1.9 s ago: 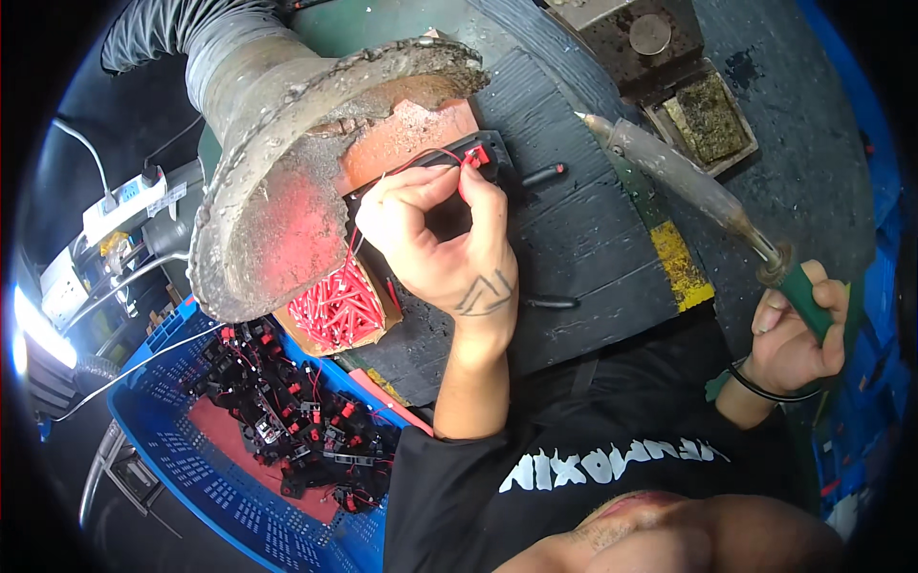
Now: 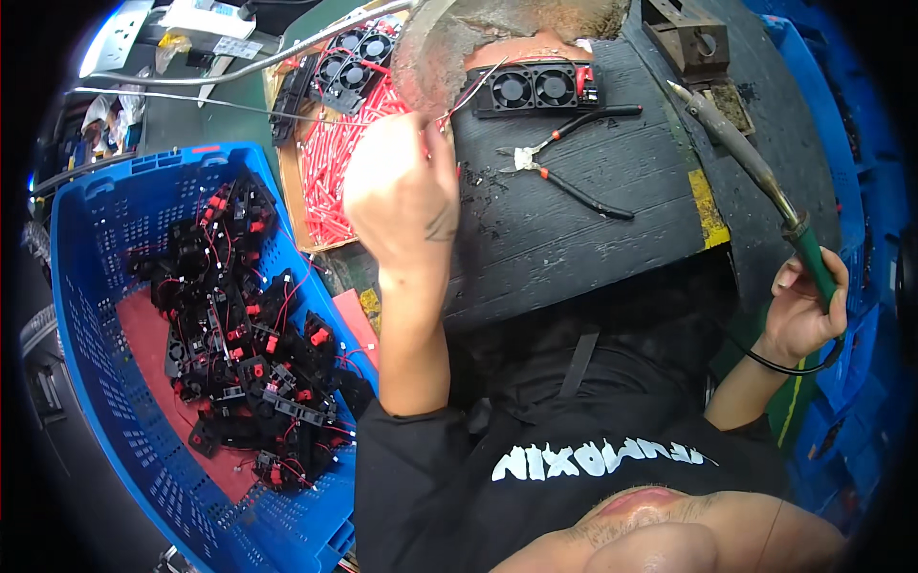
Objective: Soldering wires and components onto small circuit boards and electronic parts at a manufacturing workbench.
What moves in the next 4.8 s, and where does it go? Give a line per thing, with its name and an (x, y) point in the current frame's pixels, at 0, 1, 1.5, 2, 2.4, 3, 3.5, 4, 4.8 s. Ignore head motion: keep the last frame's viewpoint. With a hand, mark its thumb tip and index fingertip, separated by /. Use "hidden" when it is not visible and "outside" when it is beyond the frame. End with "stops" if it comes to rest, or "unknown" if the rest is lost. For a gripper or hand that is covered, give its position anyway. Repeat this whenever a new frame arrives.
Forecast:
green-handled soldering iron: hidden (751, 168) (732, 137) (702, 132) (701, 130) stops
long silver solder wire: (287, 115) (358, 139) (396, 65) (374, 83) (373, 92) (370, 96) stops
left hand: (429, 132)/(426, 119) (514, 199)/(524, 155) (539, 115)/(559, 82) (518, 101)/(531, 74) (518, 96)/(533, 73) (521, 89)/(536, 69) (523, 87)/(536, 66) stops

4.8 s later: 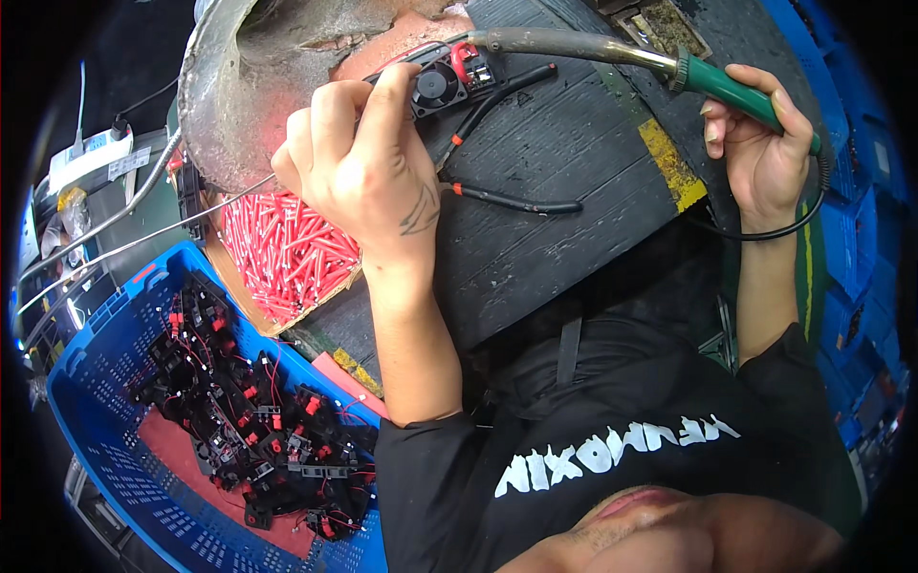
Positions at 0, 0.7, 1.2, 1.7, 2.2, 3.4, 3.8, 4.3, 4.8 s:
green-handled soldering iron: (645, 59) (645, 56) (648, 58) (662, 62) (723, 111) (740, 116) (726, 92) (734, 106) (703, 85)
long silver solder wire: (238, 195) (247, 187) (250, 186) (246, 196) (222, 227) (148, 276) stops
black dual-fan assembly: (416, 89) (416, 89) (416, 89) (416, 89) (416, 89) (494, 316) (213, 278) (198, 213) (209, 213)
left hand: (403, 93)/(407, 72) (419, 83)/(413, 78) (419, 84)/(411, 79) (408, 87)/(400, 81) (389, 107)/(365, 90) (477, 354)/(436, 317) (219, 279)/(201, 299) (223, 237)/(188, 248) (311, 445)/(276, 449)
right hand: (784, 97)/(721, 62) (781, 95)/(725, 63) (783, 98)/(726, 65) (795, 112)/(742, 74) (831, 189)/(793, 142) (817, 206)/(796, 169) (814, 191)/(790, 154) (816, 206)/(793, 167) (799, 163)/(770, 128)

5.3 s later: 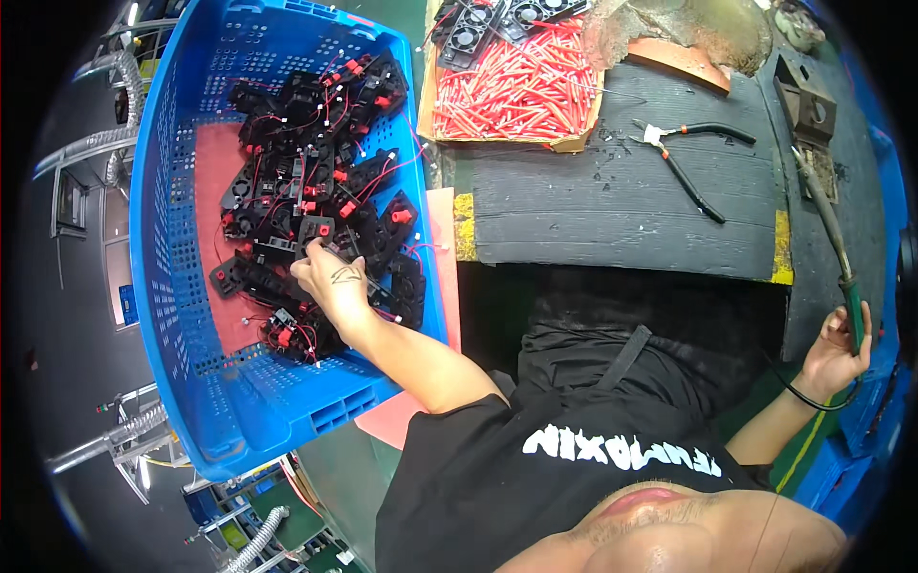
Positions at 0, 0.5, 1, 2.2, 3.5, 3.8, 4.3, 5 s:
green-handled soldering iron: (835, 236) (836, 255) (831, 282) (833, 289) (831, 267) (830, 247) (822, 236) (837, 248)
long silver solder wire: outside outside outside outside (494, 61) (596, 29) (606, 38) (480, 39)
black dual-fan assembly: (327, 251) (381, 194) (717, 74) (706, 91) stops
left hand: (350, 267)/(314, 245) (371, 184)/(327, 133) (711, 75)/(719, 30) (699, 120)/(715, 83) (641, 126)/(630, 117) (707, 107)/(702, 103) (702, 128)/(702, 128) (700, 310)/(710, 304)
right hand: (864, 336)/(859, 298) (861, 358)/(859, 319) (847, 386)/(848, 345) (847, 393)/(850, 354) (858, 377)/(856, 332) (866, 351)/(858, 299) (865, 329)/(855, 282) (861, 356)/(860, 319)

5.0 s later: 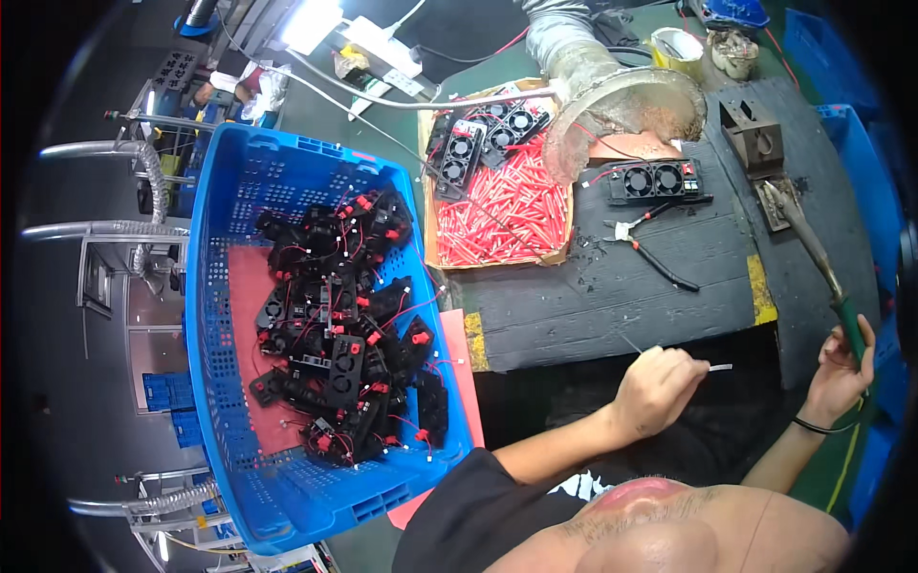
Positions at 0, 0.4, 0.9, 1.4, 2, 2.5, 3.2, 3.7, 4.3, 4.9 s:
green-handled soldering iron: (821, 261) (831, 277) (812, 274) (784, 257) (775, 250) (775, 241) (776, 233) (801, 247) (786, 244) (785, 243)
long silver solder wire: (466, 193) (510, 269) (536, 194) (577, 202) (578, 204) (574, 210) (566, 211) stops
left hand: (694, 373)/(700, 366) (693, 330)/(682, 329) (675, 205)/(664, 209) (675, 201)/(668, 208) (676, 200)/(670, 208) (681, 199)/(673, 205) (651, 178)/(637, 169) (674, 193)/(673, 182) (677, 204)/(676, 194) unknown
right hand: (867, 347)/(858, 314) (871, 369)/(864, 333) (868, 350)/(850, 310) (857, 311)/(829, 272) (852, 301)/(820, 263) (852, 289)/(820, 254) (855, 285)/(822, 249) (868, 316)/(841, 267) (858, 309)/(829, 264) unknown

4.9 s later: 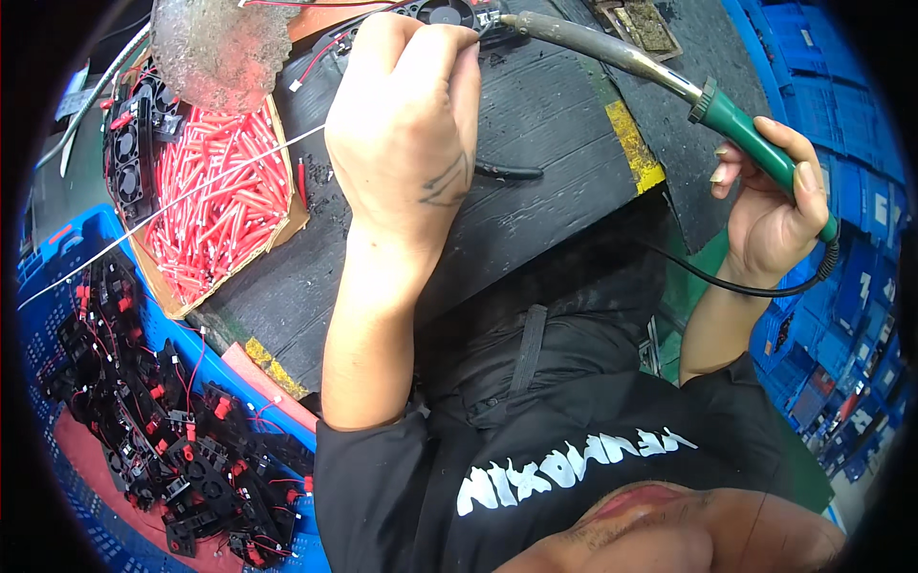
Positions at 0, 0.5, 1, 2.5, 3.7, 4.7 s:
green-handled soldering iron: (671, 84) (670, 82) (666, 82) (695, 97) (666, 105) (657, 92)
long silver solder wire: (248, 162) (251, 159) (222, 218) (163, 290) stops

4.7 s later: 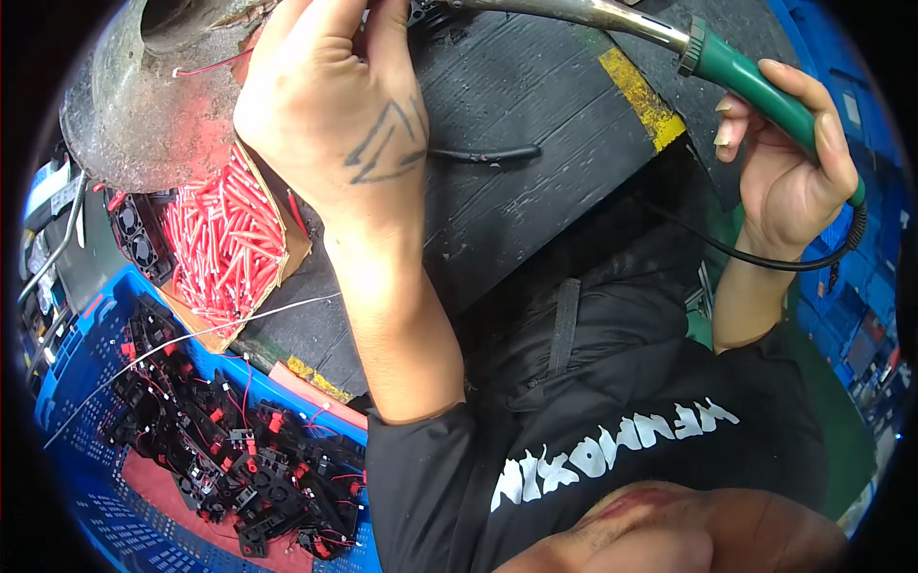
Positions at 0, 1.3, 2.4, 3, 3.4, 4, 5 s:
green-handled soldering iron: (657, 30) (651, 38) (655, 39) (678, 40) (706, 55) (732, 85) (741, 93)
right hand: (830, 135)/(760, 58) (827, 151)/(755, 66) (843, 167)/(771, 79) (834, 160)/(773, 76) (825, 158)/(781, 94) (829, 187)/(796, 128) (830, 196)/(801, 139)

